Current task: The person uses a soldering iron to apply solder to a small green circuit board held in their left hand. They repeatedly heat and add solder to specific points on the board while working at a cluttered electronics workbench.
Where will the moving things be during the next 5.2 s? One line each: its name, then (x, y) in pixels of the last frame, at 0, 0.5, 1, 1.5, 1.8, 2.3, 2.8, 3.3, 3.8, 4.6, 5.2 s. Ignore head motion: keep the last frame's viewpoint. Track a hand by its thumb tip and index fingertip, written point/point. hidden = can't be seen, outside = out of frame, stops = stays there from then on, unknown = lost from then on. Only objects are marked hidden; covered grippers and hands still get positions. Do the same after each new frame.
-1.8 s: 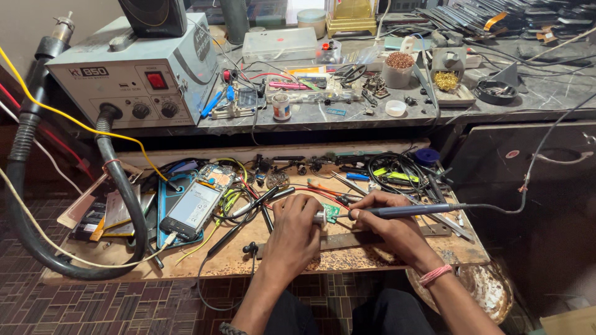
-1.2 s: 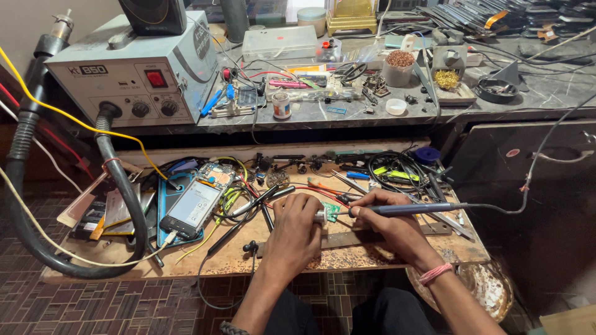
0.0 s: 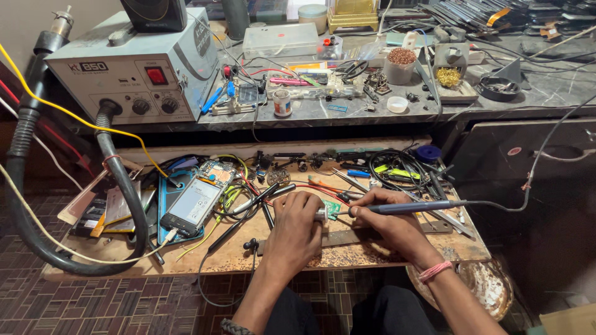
right hand: (354, 209)/(355, 209) (354, 210)/(352, 209) (354, 209)/(353, 209) (355, 207)/(354, 208) (354, 208)/(353, 209) (360, 201)/(357, 202) (361, 199)/(355, 192) (362, 199)/(354, 196) (365, 196)/(355, 186) (360, 202)/(353, 199) (360, 203)/(354, 200)

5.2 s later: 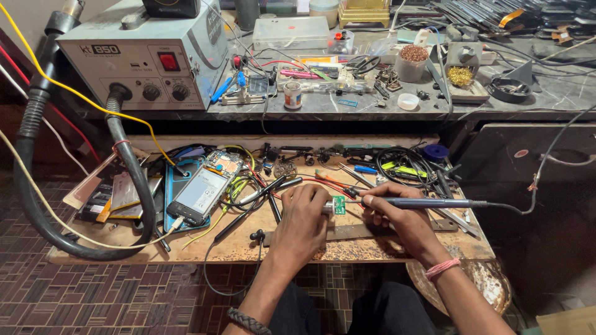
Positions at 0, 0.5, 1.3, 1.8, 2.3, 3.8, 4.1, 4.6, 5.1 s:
solder wire spool: (328, 207) (328, 208) (326, 209) (325, 205) (325, 205) (319, 209) (322, 211) (323, 212) (317, 213)
left hand: (325, 219)/(326, 199) (325, 218)/(325, 202) (326, 219)/(327, 201) (327, 217)/(325, 202) (335, 215)/(327, 199) (328, 216)/(318, 196) (329, 216)/(321, 203) (331, 221)/(331, 198) (337, 218)/(317, 197)
right hand: (368, 198)/(361, 195) (368, 199)/(362, 197) (368, 203)/(362, 204) (370, 209)/(368, 214) (372, 204)/(368, 206) (373, 186)/(363, 186) (370, 188)/(361, 184) (365, 193)/(357, 187) (364, 194)/(357, 188)

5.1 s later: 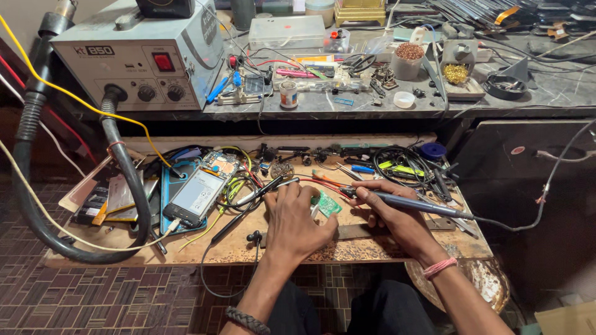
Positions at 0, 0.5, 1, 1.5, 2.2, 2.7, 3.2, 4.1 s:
blue soldering iron: (404, 203) (407, 204) (411, 200) (408, 201) (409, 201) (412, 202) stops
left hand: (335, 217)/(314, 197) (325, 216)/(321, 195) (325, 209)/(318, 190) (330, 212)/(315, 191) (333, 209)/(319, 188) (331, 212)/(318, 189) (333, 213)/(320, 189) (333, 212)/(323, 187)
right hand: (362, 193)/(355, 187) (362, 194)/(356, 194) (362, 201)/(364, 204) (361, 202)/(363, 206) (360, 202)/(364, 207) (362, 203)/(365, 206) (367, 197)/(378, 203) (362, 199)/(373, 204)

